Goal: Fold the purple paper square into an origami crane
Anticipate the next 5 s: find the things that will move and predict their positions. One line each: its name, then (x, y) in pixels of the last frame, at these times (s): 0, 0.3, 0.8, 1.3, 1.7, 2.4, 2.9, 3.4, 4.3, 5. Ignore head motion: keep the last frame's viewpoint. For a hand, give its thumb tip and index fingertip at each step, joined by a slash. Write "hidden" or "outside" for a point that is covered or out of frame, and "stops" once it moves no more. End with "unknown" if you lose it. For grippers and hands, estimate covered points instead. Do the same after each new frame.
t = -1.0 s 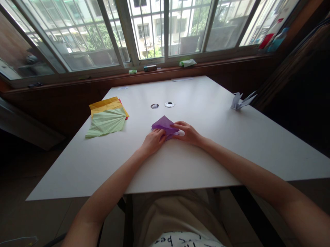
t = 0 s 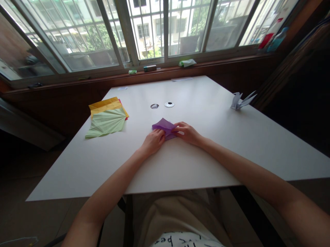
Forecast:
left hand: (164, 136)/(165, 136) (166, 137)/(166, 139) (166, 138)/(170, 134) (165, 138)/(169, 129) (165, 139)/(167, 123) stops
right hand: (174, 133)/(171, 133) (175, 130)/(173, 129) (176, 130)/(173, 130) (177, 128)/(172, 126) (177, 129)/(172, 125) (178, 128)/(172, 127) (179, 128)/(172, 126) stops

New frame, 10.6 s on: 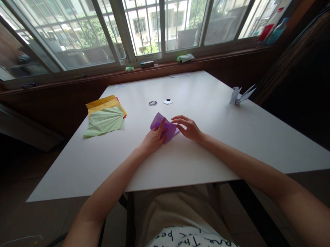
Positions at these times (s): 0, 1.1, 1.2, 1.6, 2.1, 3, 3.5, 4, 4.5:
left hand: (165, 137)/(165, 119) (169, 140)/(165, 118) (169, 141)/(166, 119) (170, 139)/(166, 119) (167, 140)/(166, 119) (170, 141)/(172, 128) (168, 140)/(171, 127) (168, 140)/(171, 126) (168, 141)/(172, 130)
right hand: (177, 126)/(171, 124) (174, 129)/(170, 130) (173, 129)/(169, 130) (173, 130)/(170, 130) (174, 130)/(170, 130) (173, 132)/(170, 132) (173, 131)/(169, 128) (173, 129)/(170, 119) (172, 132)/(169, 122)

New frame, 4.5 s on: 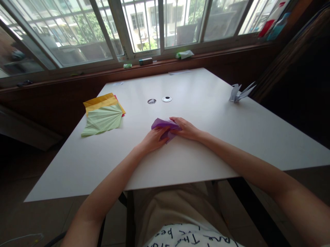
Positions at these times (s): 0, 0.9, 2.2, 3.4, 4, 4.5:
left hand: (167, 139)/(171, 128) (170, 144)/(171, 129) (167, 139)/(172, 130) (175, 132)/(172, 131) (178, 127)/(173, 130) (174, 126)/(173, 133)

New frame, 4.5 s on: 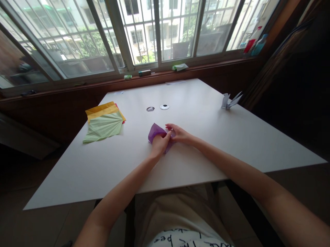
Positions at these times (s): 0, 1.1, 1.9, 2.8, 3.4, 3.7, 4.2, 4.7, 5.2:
purple origami paper: (160, 134) (163, 129) (165, 134) (168, 136) (169, 140) (167, 147) (166, 147) (166, 148) (167, 136)
left hand: (171, 131)/(171, 138) (166, 135)/(169, 136) (166, 137)/(170, 134) (168, 139)/(172, 138) (168, 136)/(169, 136) (168, 134)/(165, 131) (165, 128)/(164, 134) (163, 126)/(163, 127) (161, 135)/(161, 128)
right hand: (167, 140)/(164, 126) (168, 140)/(164, 128) (168, 134)/(165, 128) (171, 134)/(172, 135) (169, 133)/(170, 137) (167, 138)/(165, 141) (167, 138)/(170, 142) (167, 140)/(171, 143) (171, 134)/(170, 134)

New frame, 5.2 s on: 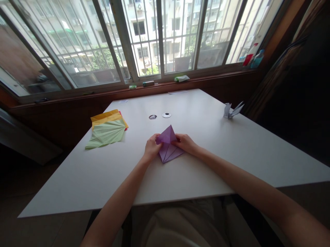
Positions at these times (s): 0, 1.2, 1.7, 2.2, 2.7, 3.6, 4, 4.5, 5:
purple origami paper: (169, 145) (168, 144) (168, 144) (167, 143) (167, 140) (168, 140) (168, 140) (171, 137) (171, 137)
left hand: (162, 143)/(163, 136) (159, 141)/(160, 137) (162, 139)/(160, 134) (162, 141)/(159, 135) (163, 142)/(160, 136) (165, 140)/(163, 136) (165, 139)/(164, 136) (163, 143)/(163, 134) (168, 148)/(167, 136)
right hand: (172, 142)/(172, 142) (175, 142)/(170, 144) (171, 146)/(167, 149) (168, 149)/(165, 148) (169, 149)/(168, 149) (171, 151)/(168, 154) (174, 149)/(169, 151) (170, 146)/(167, 148) (170, 145)/(167, 146)

